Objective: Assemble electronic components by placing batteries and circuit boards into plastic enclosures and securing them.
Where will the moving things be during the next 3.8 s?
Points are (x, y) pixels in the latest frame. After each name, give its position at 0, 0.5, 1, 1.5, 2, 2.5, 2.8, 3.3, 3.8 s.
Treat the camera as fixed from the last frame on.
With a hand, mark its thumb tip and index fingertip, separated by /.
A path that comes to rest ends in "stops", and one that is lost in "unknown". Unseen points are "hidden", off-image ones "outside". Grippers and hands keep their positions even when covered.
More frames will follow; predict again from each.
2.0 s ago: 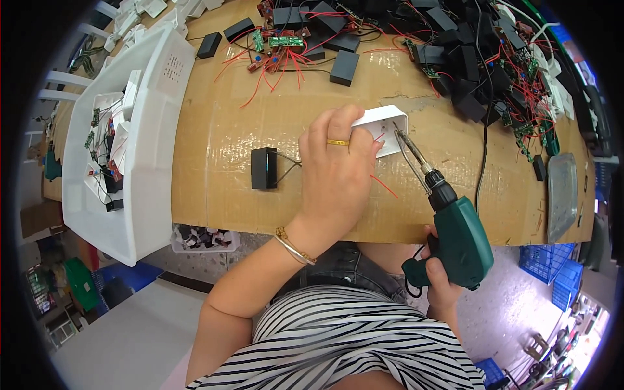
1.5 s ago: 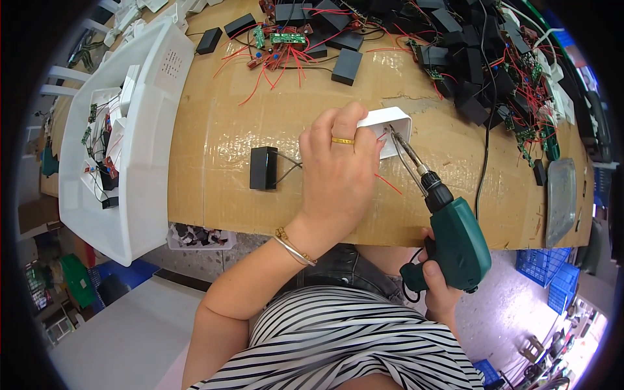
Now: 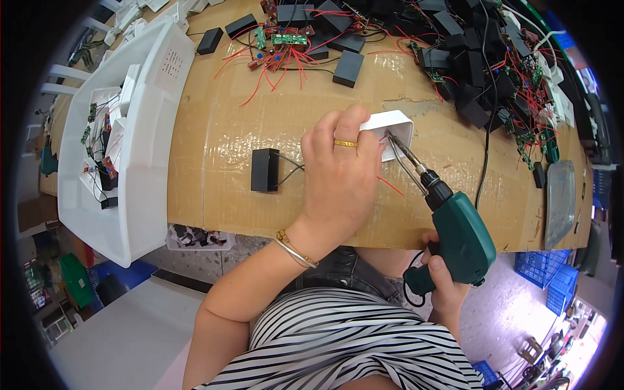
green soldering gun: (460, 232) (466, 238) (465, 239) (458, 234) (458, 234) (465, 239) (467, 245) stops
left hand: (378, 150)/(370, 146) (377, 150)/(369, 145) (377, 150)/(369, 145) (377, 151)/(367, 143) (379, 151)/(367, 144) (378, 151)/(367, 144) (379, 150)/(370, 144) (368, 193)/(379, 181) (366, 178)/(370, 163)

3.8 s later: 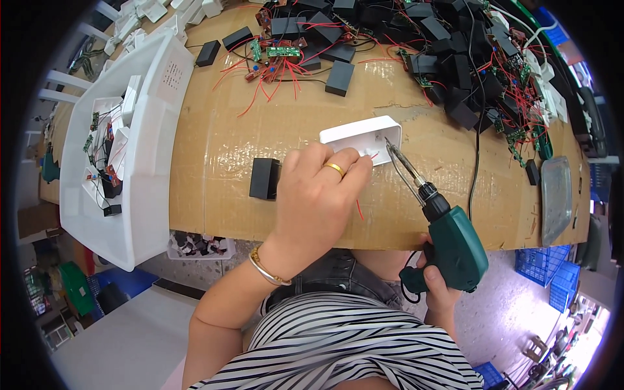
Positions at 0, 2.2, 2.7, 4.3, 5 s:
green soldering gun: (455, 244) (451, 236) (457, 245) (473, 251) (476, 248)
left hand: (358, 183)/(362, 168) (358, 155)/(352, 152) (358, 156)/(354, 151) (360, 160)/(358, 148) outside
right hand: (423, 270)/(432, 234) (418, 263)/(428, 233) (425, 270)/(432, 234) (448, 278)/(448, 234) (448, 277)/(449, 231)

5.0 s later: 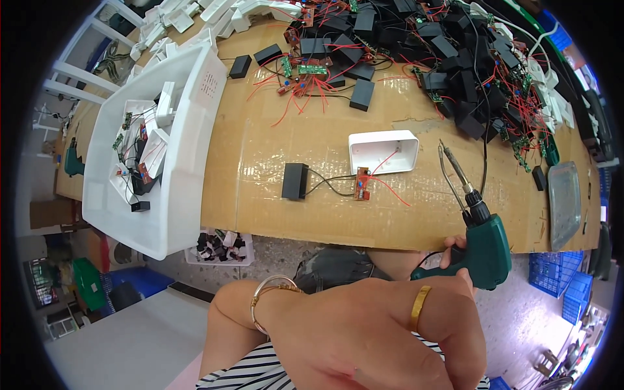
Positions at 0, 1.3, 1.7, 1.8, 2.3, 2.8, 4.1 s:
green soldering gun: (486, 248) (466, 248) (479, 243) (478, 244) (478, 247) (456, 253) (457, 245)
white plastic enclosure: (383, 152) (383, 152) (383, 152) (383, 152) (411, 151) (396, 150) (388, 148)
left hand: outside outside (369, 201)/(388, 183) (374, 200)/(395, 186) (381, 156)/(379, 149) (382, 156)/(378, 153) (388, 156)/(382, 153)
right hand: (460, 275)/(461, 233) (447, 273)/(450, 234) (455, 269)/(454, 230) (454, 271)/(453, 231) (451, 274)/(452, 234) (426, 275)/(433, 244) (426, 267)/(437, 237)

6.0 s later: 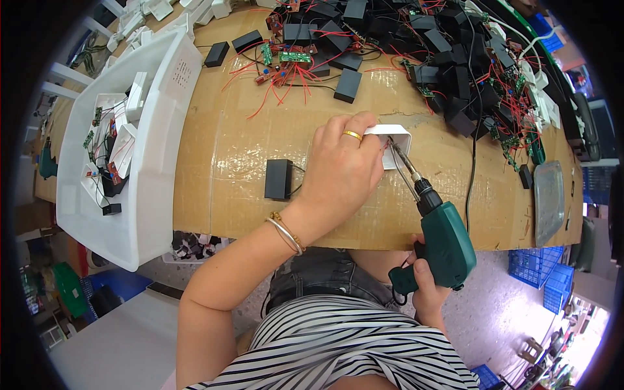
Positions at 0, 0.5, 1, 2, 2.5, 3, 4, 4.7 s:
green soldering gun: (447, 241) (447, 241) (446, 238) (447, 240) (448, 238) (453, 247) (462, 246) (478, 212)
white plastic enclosure: (383, 145) (384, 144) (383, 145) (384, 145) (384, 145) (384, 145) (385, 145) (88, 122)
black battery wired to a red circuit board: (278, 179) (278, 179) (278, 179) (278, 179) (278, 179) (278, 179) (278, 179) (110, 212)
left hand: (376, 153)/(370, 149) (376, 153)/(370, 149) (377, 153)/(371, 149) (376, 152)/(370, 148) (378, 152)/(371, 147) (378, 152)/(371, 148) (383, 171)/(384, 143) (91, 128)/(71, 127)
right hand: (415, 261)/(423, 235) (417, 260)/(423, 238) (414, 258)/(422, 234) (417, 259)/(425, 232) (417, 257)/(424, 235) (423, 268)/(429, 234) (432, 270)/(436, 233) (464, 237)/(455, 204)

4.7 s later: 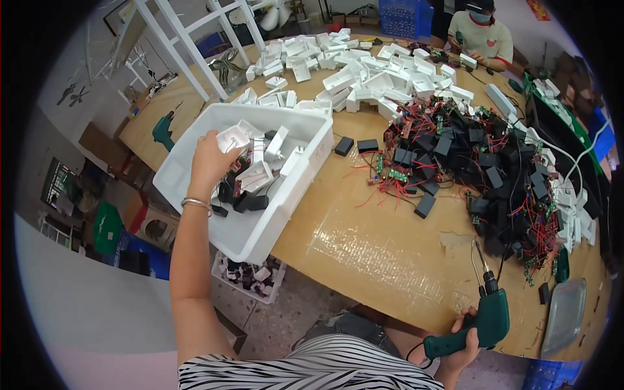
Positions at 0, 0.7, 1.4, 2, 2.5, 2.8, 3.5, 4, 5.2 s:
green soldering gun: (490, 315) (485, 323) (489, 322) (487, 321) (489, 319) (490, 321) (490, 320) (489, 319) (481, 333)
white plastic enclosure: hidden (380, 105) (433, 254) (433, 254) (433, 254) (433, 254) (433, 254) (433, 254) (443, 246)
black battery wired to a red circuit board: (344, 146) (344, 146) (344, 146) (370, 118) (307, 225) (307, 225) (305, 233) (307, 234) (374, 260)
left hand: (239, 145)/(220, 129) (379, 101)/(376, 95) (383, 152)/(387, 149) (358, 110)/(362, 101) (366, 208)/(354, 182) (359, 199)/(349, 180) (360, 205)/(351, 205) (374, 235)/(366, 220) (434, 262)/(433, 255)
right hand: (474, 331)/(476, 307) (464, 335)/(471, 313) (468, 336)/(476, 310) (467, 335)/(473, 310) (469, 334)/(476, 308) (469, 335)/(476, 310) (468, 334)/(477, 308) (467, 333)/(476, 307) (457, 345)/(464, 321)

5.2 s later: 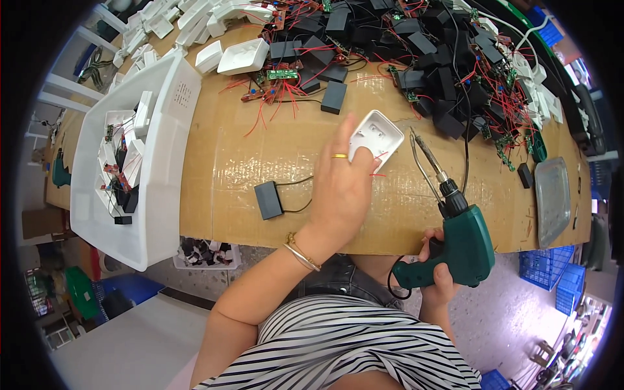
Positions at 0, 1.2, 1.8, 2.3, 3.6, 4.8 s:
green soldering gun: (466, 242) (471, 260) (469, 262) (455, 274) (445, 269) (444, 269)
white plastic enclosure: (374, 140) (385, 166) (400, 169) (391, 168) stops
black battery wired to a red circuit board: (269, 200) (270, 182) (279, 182) stops
left hand: (369, 165)/(365, 156) (379, 181)/(371, 175) (388, 183)/(386, 177) (382, 181)/(378, 175) (379, 183)/(378, 183) (382, 186)/(378, 185)
right hand: (440, 267)/(438, 228) (445, 285)/(447, 243) (443, 284)/(442, 243) (429, 294)/(434, 255) (413, 287)/(426, 254) (413, 290)/(427, 257)

